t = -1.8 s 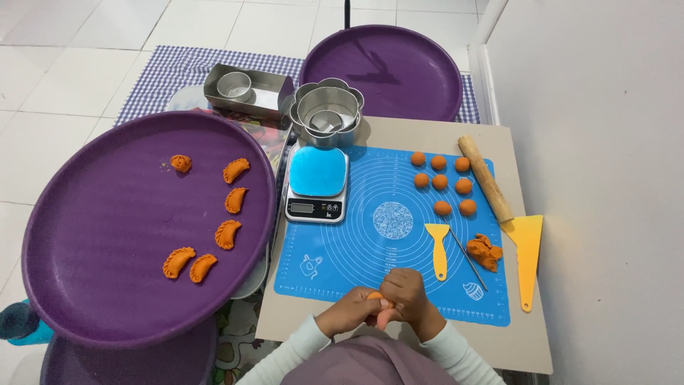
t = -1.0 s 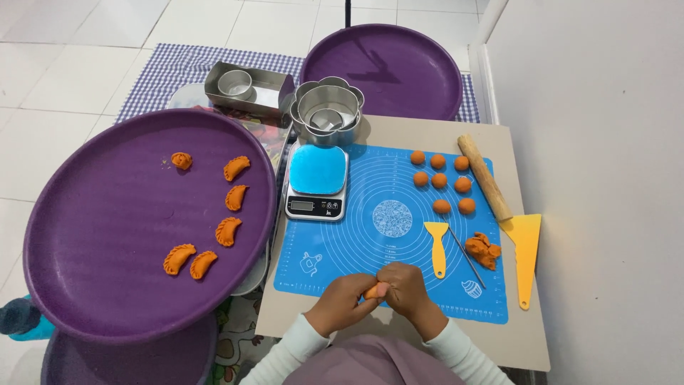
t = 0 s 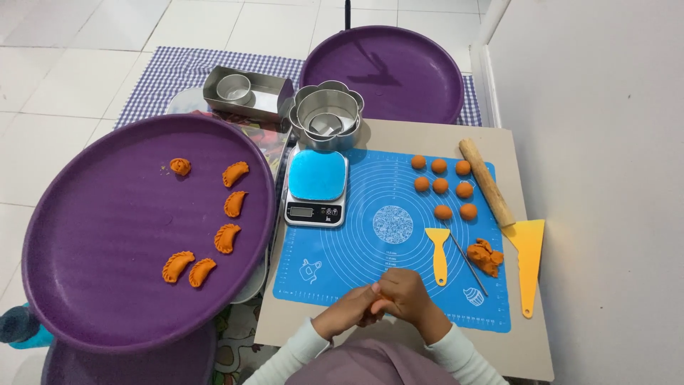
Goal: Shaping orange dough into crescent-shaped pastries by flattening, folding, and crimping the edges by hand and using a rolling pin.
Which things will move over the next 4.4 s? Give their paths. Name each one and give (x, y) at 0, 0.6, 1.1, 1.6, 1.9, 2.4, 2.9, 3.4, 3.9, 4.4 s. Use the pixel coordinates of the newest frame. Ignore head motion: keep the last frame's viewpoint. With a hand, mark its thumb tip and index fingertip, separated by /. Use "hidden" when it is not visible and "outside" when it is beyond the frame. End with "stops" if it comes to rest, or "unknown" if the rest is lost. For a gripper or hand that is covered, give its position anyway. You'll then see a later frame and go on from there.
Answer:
piece of orange dough: (375, 296) (376, 285) (377, 293) (376, 281) (358, 273) (378, 282) (376, 281) (381, 277) (376, 278) (381, 289)
left hand: (378, 281)/(380, 309) (375, 285)/(382, 285) (372, 295)/(390, 289) (382, 285)/(389, 284) (364, 269)/(368, 277) (379, 283)/(389, 277) (373, 277)/(383, 264) (375, 283)/(385, 265) (372, 279)/(383, 276) (375, 277)/(388, 288)
right hand: (373, 311)/(384, 297) (389, 271)/(383, 292) (378, 296)/(364, 277) (376, 282)/(365, 273) (360, 286)/(356, 256) (375, 284)/(370, 258) (387, 276)/(362, 261) (380, 277)/(371, 269) (369, 291)/(369, 255) (380, 303)/(366, 272)

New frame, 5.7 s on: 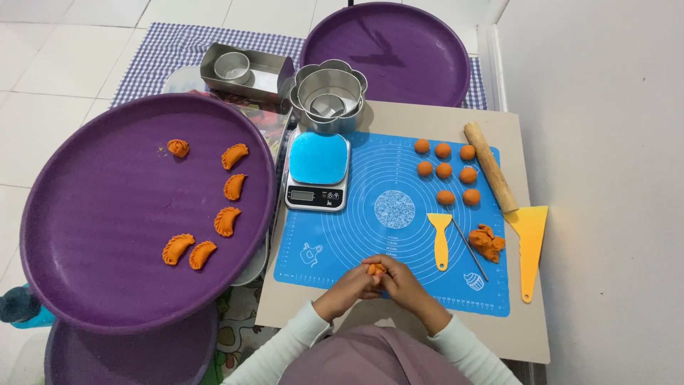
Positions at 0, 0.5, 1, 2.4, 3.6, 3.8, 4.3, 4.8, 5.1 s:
piece of orange dough: (376, 271) (368, 270) (381, 265) (380, 264) (379, 279) (381, 277) (370, 270) (376, 283) (395, 275)
left hand: (378, 278)/(382, 278) (364, 254)/(378, 265) (383, 268)/(393, 260) (379, 270)/(378, 243) (379, 271)/(385, 276) (384, 276)/(393, 284) (376, 268)/(381, 278) (375, 269)/(381, 277) (387, 271)/(389, 285)
right hand: (377, 273)/(362, 263) (363, 283)/(360, 249) (385, 261)/(373, 254) (380, 258)/(371, 257) (376, 287)/(367, 260) (376, 287)/(367, 264) (372, 267)/(360, 259) (364, 296)/(361, 265) (389, 280)/(384, 268)

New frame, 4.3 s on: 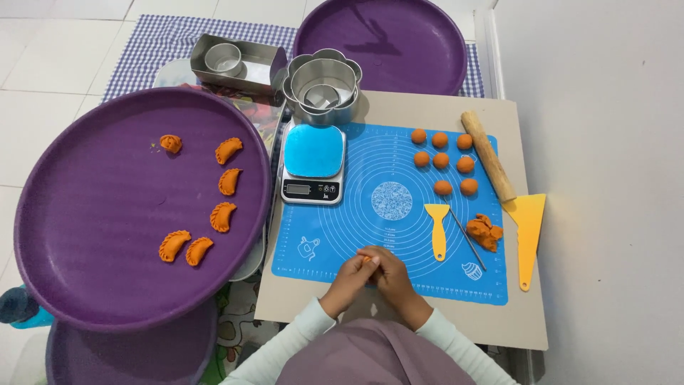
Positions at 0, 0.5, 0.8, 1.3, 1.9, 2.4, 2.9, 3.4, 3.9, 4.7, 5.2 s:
piece of orange dough: (368, 262) (373, 275) (392, 267) (385, 264) (376, 261) (363, 279) (365, 273) (354, 279) (360, 272) (361, 261) (362, 274)
left hand: (373, 260)/(378, 270) (372, 262)/(378, 269) (384, 263)/(386, 277) (390, 277)/(382, 263) (368, 265)/(369, 244) (354, 250)/(367, 263) (362, 244)/(362, 254) (331, 244)/(354, 260) (359, 246)/(365, 250) (353, 240)/(362, 248) (345, 235)/(358, 253)
right hand: (369, 259)/(357, 252) (361, 288)/(357, 257) (386, 272)/(381, 260) (384, 271)/(380, 243) (371, 264)/(388, 280) (354, 299)/(366, 290) (361, 278)/(371, 287) (358, 292)/(365, 288) (358, 282)/(367, 288) (363, 275)/(372, 282) (355, 284)/(366, 283)

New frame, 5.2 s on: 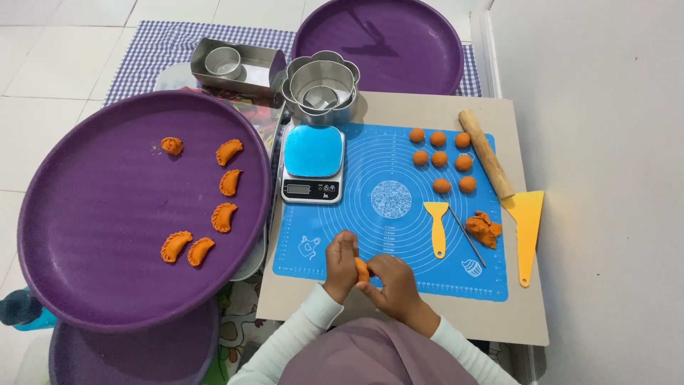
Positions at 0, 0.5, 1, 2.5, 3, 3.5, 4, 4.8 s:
piece of orange dough: (361, 271) (369, 267) (365, 254) (380, 250) (379, 253) stops
left hand: (344, 232)/(357, 250) (365, 234)/(372, 244) (350, 227)/(364, 243) (391, 264)/(381, 251) (382, 263)/(373, 268) (382, 263)/(379, 260) (387, 264)/(372, 240) (382, 260)/(378, 256)
right hand: (354, 280)/(365, 280) (366, 263)/(373, 273) (362, 264)/(370, 269) (394, 225)/(388, 250) (405, 241)/(374, 239) (391, 238)/(384, 254) (384, 232)/(386, 252) (382, 233)/(386, 255)

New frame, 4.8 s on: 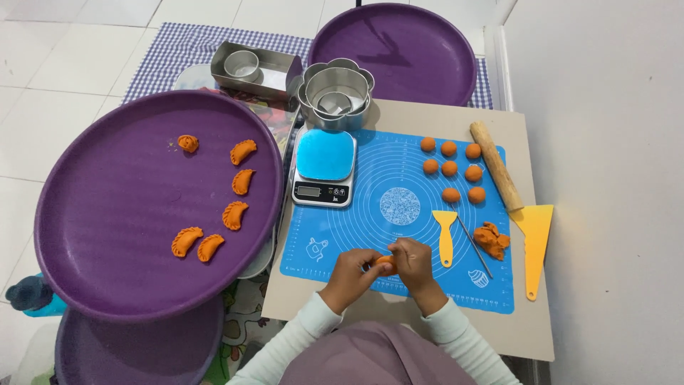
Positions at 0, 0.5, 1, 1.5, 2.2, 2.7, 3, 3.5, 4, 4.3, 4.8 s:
left hand: (390, 266)/(386, 263) (393, 267)/(375, 236) (374, 246)/(375, 247) (383, 265)/(380, 268) (385, 269)/(381, 273) (386, 270)/(385, 267) (388, 265)/(386, 264) (385, 272)/(382, 270) (392, 282)/(383, 249) (385, 270)/(384, 273) (390, 276)/(386, 270)
right hand: (390, 239)/(394, 261) (395, 236)/(390, 245) (378, 252)/(377, 246) (395, 258)/(383, 246) (418, 257)/(389, 233) (388, 249)/(397, 270) (401, 238)/(386, 250) (402, 258)/(385, 252) (384, 249)/(395, 270) (415, 254)/(388, 243) (386, 248)/(397, 271)

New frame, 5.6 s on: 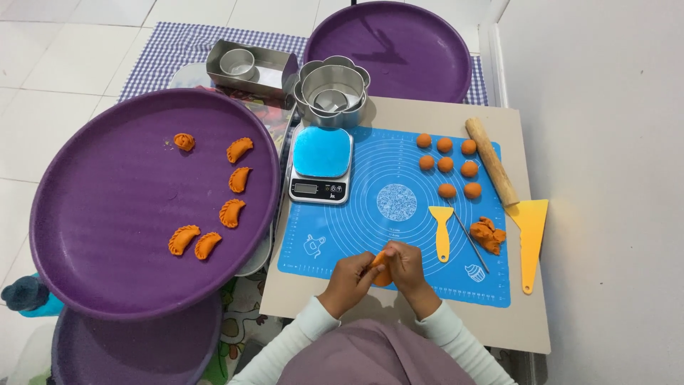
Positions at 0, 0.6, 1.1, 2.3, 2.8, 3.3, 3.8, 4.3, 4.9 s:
piece of orange dough: (382, 268) (379, 243) (390, 230) (396, 216) (397, 219) stops
wooden rolling pin: (492, 161) (492, 161) (492, 161) (492, 161) (493, 160) (439, 180) (394, 226) (393, 209) (393, 225)
left hand: (382, 265)/(371, 276) (378, 243)/(374, 243) (382, 218)/(384, 218) (376, 225)/(364, 197) (394, 226)/(391, 199) (371, 213)/(365, 190) (380, 210)/(370, 190) (387, 191)/(372, 162) (378, 216)/(369, 186)
right hand: (386, 243)/(386, 265) (389, 230)/(386, 234) (392, 221)/(391, 227) (421, 214)/(420, 195) (487, 178)/(502, 165) (451, 207)/(457, 187) (400, 239)/(404, 219) (401, 197)/(408, 176) (401, 220)/(411, 194)

